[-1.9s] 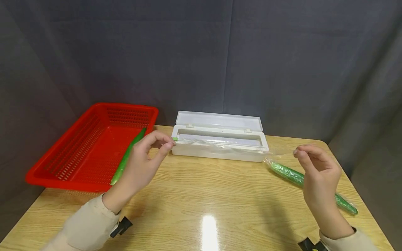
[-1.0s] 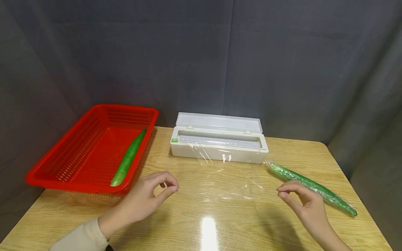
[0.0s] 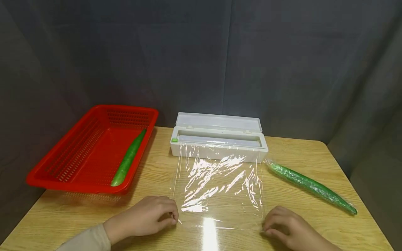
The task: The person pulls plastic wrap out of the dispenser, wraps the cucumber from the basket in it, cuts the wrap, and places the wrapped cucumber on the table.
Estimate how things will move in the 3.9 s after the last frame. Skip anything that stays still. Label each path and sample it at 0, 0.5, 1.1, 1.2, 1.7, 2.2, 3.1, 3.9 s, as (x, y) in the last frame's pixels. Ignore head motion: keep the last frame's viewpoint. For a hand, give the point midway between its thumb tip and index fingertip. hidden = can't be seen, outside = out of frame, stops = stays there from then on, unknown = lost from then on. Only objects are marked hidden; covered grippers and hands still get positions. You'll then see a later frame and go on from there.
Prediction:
left hand: (178, 217) (176, 221) (177, 220) (177, 220) (176, 219) (171, 203) (149, 159) (143, 124)

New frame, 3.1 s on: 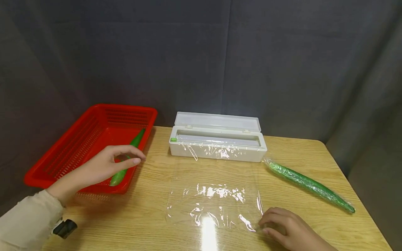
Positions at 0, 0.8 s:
left hand: (148, 159) (142, 123)

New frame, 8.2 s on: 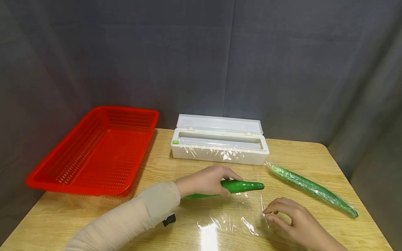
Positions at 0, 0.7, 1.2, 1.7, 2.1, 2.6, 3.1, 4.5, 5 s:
clear plastic wrap sheet: (219, 197) (219, 197) (219, 197) (219, 197) (219, 197) (219, 197) (219, 197) (216, 186) (218, 183)
left hand: (234, 184) (239, 188) (239, 190) (236, 185) (224, 182) (201, 189) (182, 209) (172, 220) (174, 209)
right hand: (263, 211) (263, 212) (262, 211) (262, 211) (260, 210) (263, 213) (267, 217) (260, 228) (263, 219)

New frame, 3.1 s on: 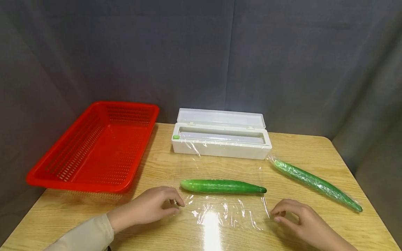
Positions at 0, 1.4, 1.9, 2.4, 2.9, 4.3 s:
clear plastic wrap sheet: (220, 185) (217, 187) (218, 184) (221, 178) stops
left hand: (184, 205) (174, 215) (175, 205) (175, 184) (178, 169) (179, 171)
right hand: (269, 213) (262, 223) (265, 215) (267, 194) (264, 179) (263, 177)

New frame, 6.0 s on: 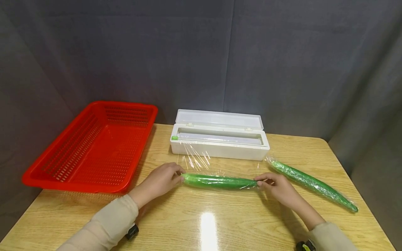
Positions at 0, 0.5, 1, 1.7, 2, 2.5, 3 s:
clear plastic wrap sheet: (220, 172) (220, 168) (221, 167) (221, 164) (221, 163) stops
green cucumber: (220, 182) (221, 178) (222, 178) (222, 174) (222, 173) (221, 170) (221, 168)
left hand: (187, 174) (188, 165) (192, 169) (191, 170) (191, 167) (191, 164) (192, 162)
right hand: (253, 178) (253, 172) (255, 170) (251, 172) (251, 172) (249, 169) (247, 167)

